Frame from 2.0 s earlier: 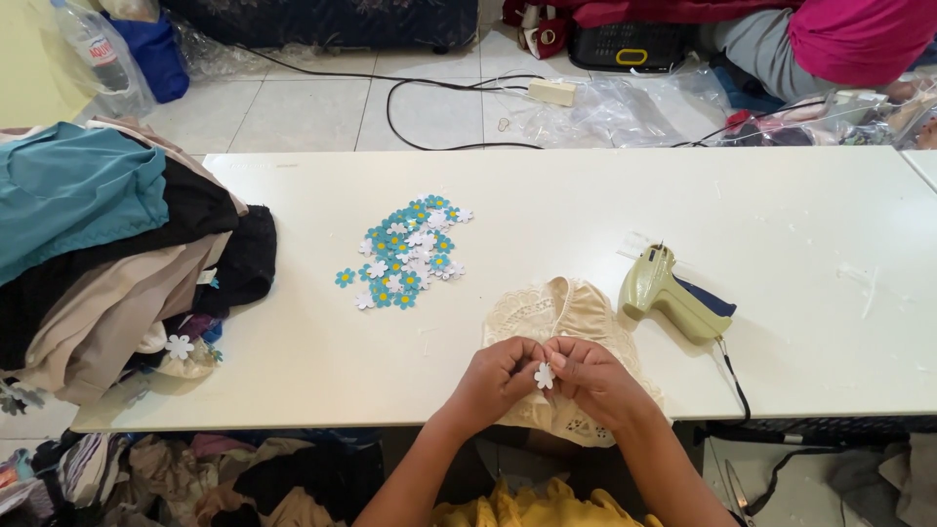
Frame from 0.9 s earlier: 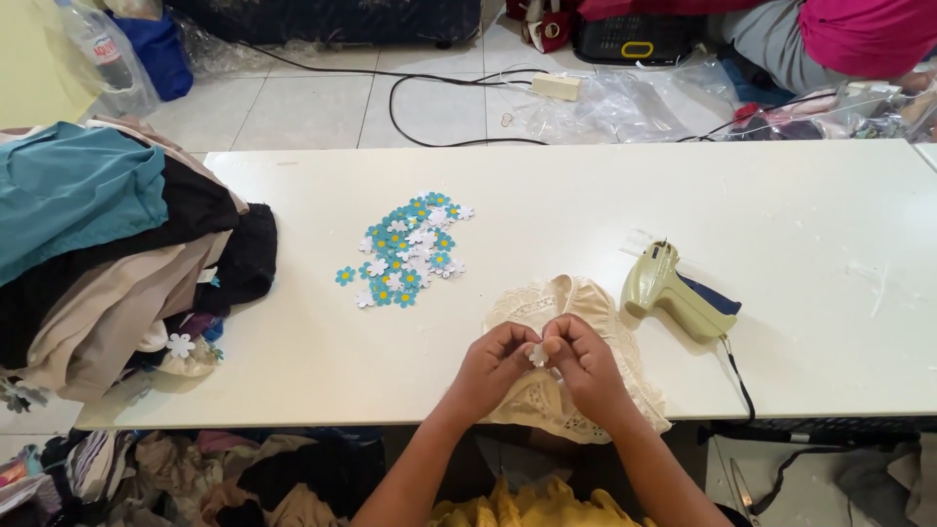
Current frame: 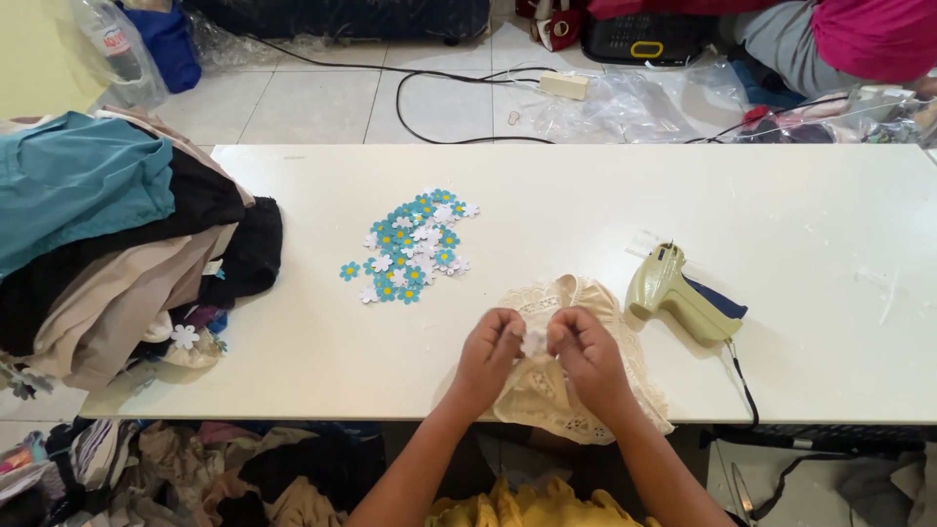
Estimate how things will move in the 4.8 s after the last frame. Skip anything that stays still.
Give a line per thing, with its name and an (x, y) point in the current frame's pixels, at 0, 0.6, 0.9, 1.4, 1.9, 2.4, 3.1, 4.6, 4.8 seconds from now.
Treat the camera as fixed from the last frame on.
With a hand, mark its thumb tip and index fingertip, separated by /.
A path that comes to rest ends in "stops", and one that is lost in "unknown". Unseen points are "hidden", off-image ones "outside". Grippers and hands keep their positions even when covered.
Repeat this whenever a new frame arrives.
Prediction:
cream lace underwear: (564, 359) (558, 354) (510, 391) outside (156, 203) stops
black satin underwear: hidden hidden hidden outside outside outside outside (564, 351) (565, 352)
flower-shaped paper tag: (533, 343) (555, 408) (482, 315) outside hidden hidden hidden hidden hidden
left hand: (514, 322)/(522, 327) (542, 416)/(538, 395) (473, 291)/(478, 288) outside (189, 521)/(170, 507) (245, 514)/(233, 514) (104, 515)/(116, 499) (493, 352)/(481, 331) (490, 340)/(482, 316)
right hand: (555, 324)/(551, 334) (605, 376)/(595, 354) unknown

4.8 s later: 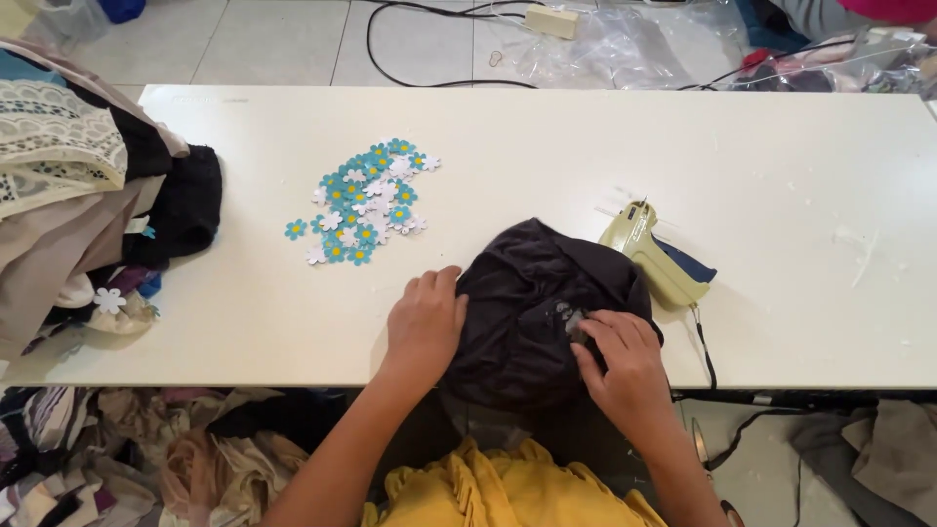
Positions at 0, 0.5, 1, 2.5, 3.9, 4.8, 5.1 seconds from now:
black satin underwear: (539, 315) (493, 327) (543, 332) (527, 291) (687, 325) (605, 305) (599, 308)
pale green tagging gun: (653, 253) (653, 253) (653, 253) (653, 253) (598, 340) (821, 305) (858, 301)
left hand: (463, 300)/(455, 274) (353, 285)/(355, 266) (408, 248)/(410, 219) (397, 293)/(382, 285) (569, 305)/(566, 288) (469, 252)/(471, 262) (453, 236)/(474, 248)
right hand: (577, 343)/(581, 320) (589, 334)/(620, 310) (649, 215)/(653, 246) (694, 177)/(702, 143) (613, 368)/(557, 328) (785, 320)/(794, 282) (819, 317)/(860, 261)

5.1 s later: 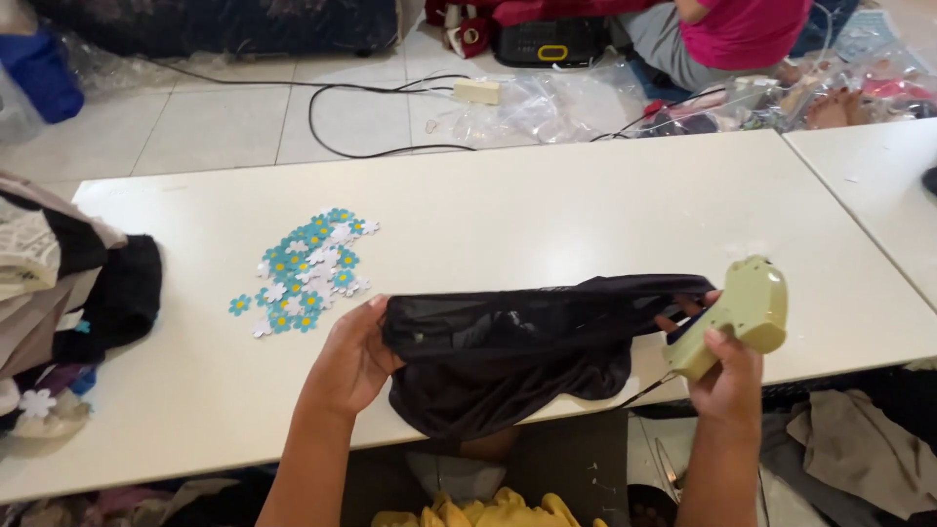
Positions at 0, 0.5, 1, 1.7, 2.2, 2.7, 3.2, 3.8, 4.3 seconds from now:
black satin underwear: (515, 351) (519, 328) (559, 185) (547, 324) (555, 320) (534, 327) (529, 329) (546, 326) (554, 327)
pale green tagging gun: (735, 315) (807, 297) (857, 232) (766, 403) (511, 418) (494, 425) (469, 437) stops
left hand: (382, 302)/(404, 310) (354, 279)/(359, 262) (318, 204)/(326, 194) (420, 373)/(420, 378) (441, 380)/(435, 386) (416, 361)/(414, 382) (414, 384)/(419, 384) (410, 390)/(411, 383) (413, 388)/(406, 384)
right hand: (709, 333)/(733, 280) (766, 321)/(768, 268) (851, 254)/(856, 181) (745, 413)/(741, 383) (529, 446)/(470, 410) (518, 450)/(465, 412) (486, 456)/(447, 435) (476, 453)/(438, 427) (472, 460)/(437, 403)

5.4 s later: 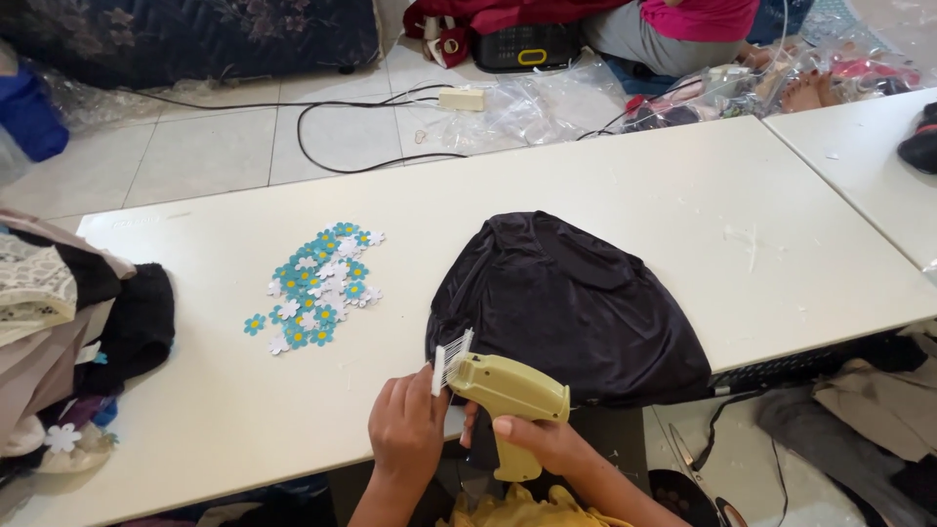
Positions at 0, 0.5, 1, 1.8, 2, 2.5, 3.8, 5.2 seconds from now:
black satin underwear: (564, 307) (554, 315) (544, 322) (535, 326) (536, 325) (541, 329) (549, 324) (557, 320)
pale green tagging gun: (509, 400) (513, 395) (513, 396) (522, 395) (539, 388) (543, 371) (507, 373) (509, 388)
flower-shaped paper tag: hidden hidden hidden hidden hidden hidden (360, 304) (440, 357)
left hand: (444, 383)/(430, 369) (433, 371)/(424, 357) (432, 369)/(427, 370) (438, 377)/(440, 384) (445, 380)/(446, 376) (444, 374)/(447, 356) (354, 309)/(359, 305) (433, 358)/(442, 348)
right hand: (496, 416)/(467, 390) (493, 412)/(466, 398) (498, 415)/(469, 404) (514, 406)/(479, 399) (531, 407)/(502, 381) (521, 406)/(498, 374) (475, 396)/(460, 362) (481, 409)/(465, 388)

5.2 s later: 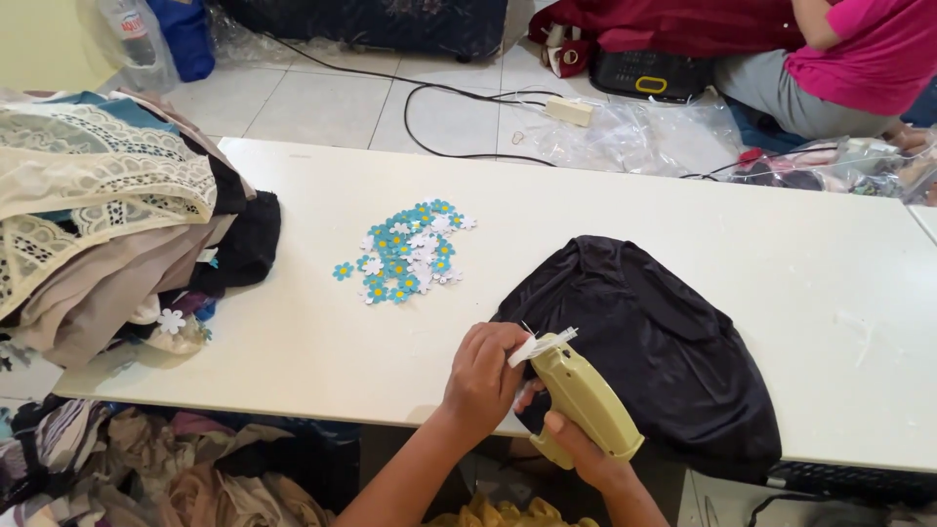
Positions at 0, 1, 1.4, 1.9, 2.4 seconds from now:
black satin underwear: (644, 348) (637, 349) (633, 345) (634, 350) (625, 351)
pale green tagging gun: (581, 400) (587, 399) (594, 398) (629, 425) (789, 332)
left hand: (515, 348)/(525, 341) (522, 352)/(526, 341) (526, 356)/(526, 323) (486, 331)/(493, 319) (482, 336)/(485, 331)
right hand: (550, 411)/(534, 386) (553, 413)/(540, 406) (569, 413)/(541, 389) (614, 434)/(578, 423) (754, 363)/(786, 350)

